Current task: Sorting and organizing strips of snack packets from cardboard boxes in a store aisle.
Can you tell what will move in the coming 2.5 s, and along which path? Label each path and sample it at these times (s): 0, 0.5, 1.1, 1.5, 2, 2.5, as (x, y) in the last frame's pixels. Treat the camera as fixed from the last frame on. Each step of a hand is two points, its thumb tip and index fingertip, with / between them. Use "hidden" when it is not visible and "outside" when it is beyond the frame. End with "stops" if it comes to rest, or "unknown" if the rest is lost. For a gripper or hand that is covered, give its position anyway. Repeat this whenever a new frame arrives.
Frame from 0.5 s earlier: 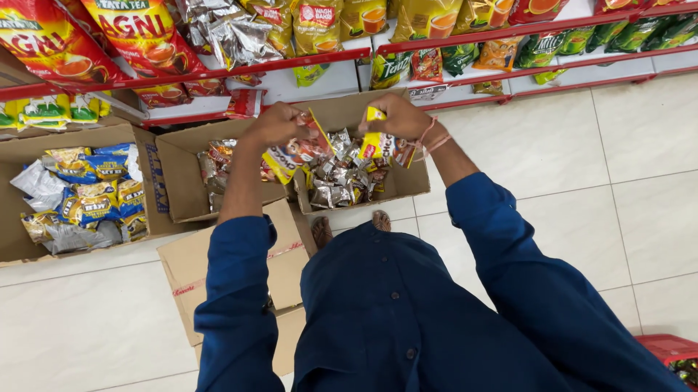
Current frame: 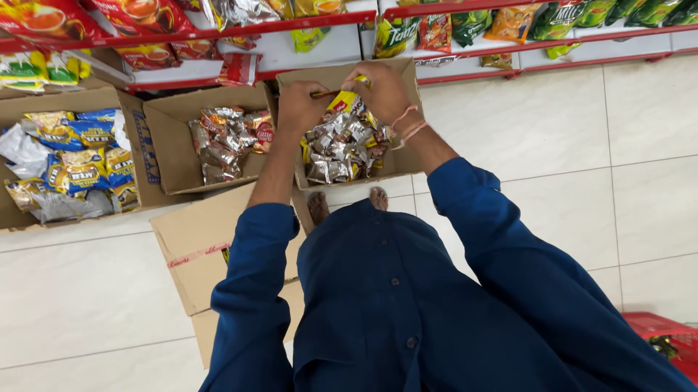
strip of yellow and silver Chocos snack packets: (341, 102) (344, 118) (315, 183) (332, 230) (356, 300) (325, 299)
left hand: (332, 97)/(328, 92) (343, 120)/(337, 108) (313, 182)/(303, 169) (332, 227)/(315, 223) (354, 302)/(350, 302) (342, 299)/(337, 300)
right hand: (342, 87)/(350, 84) (346, 124)/(347, 104) (323, 185)/(303, 169) (341, 227)/(316, 223) (361, 298)/(342, 305) (344, 291)/(338, 293)

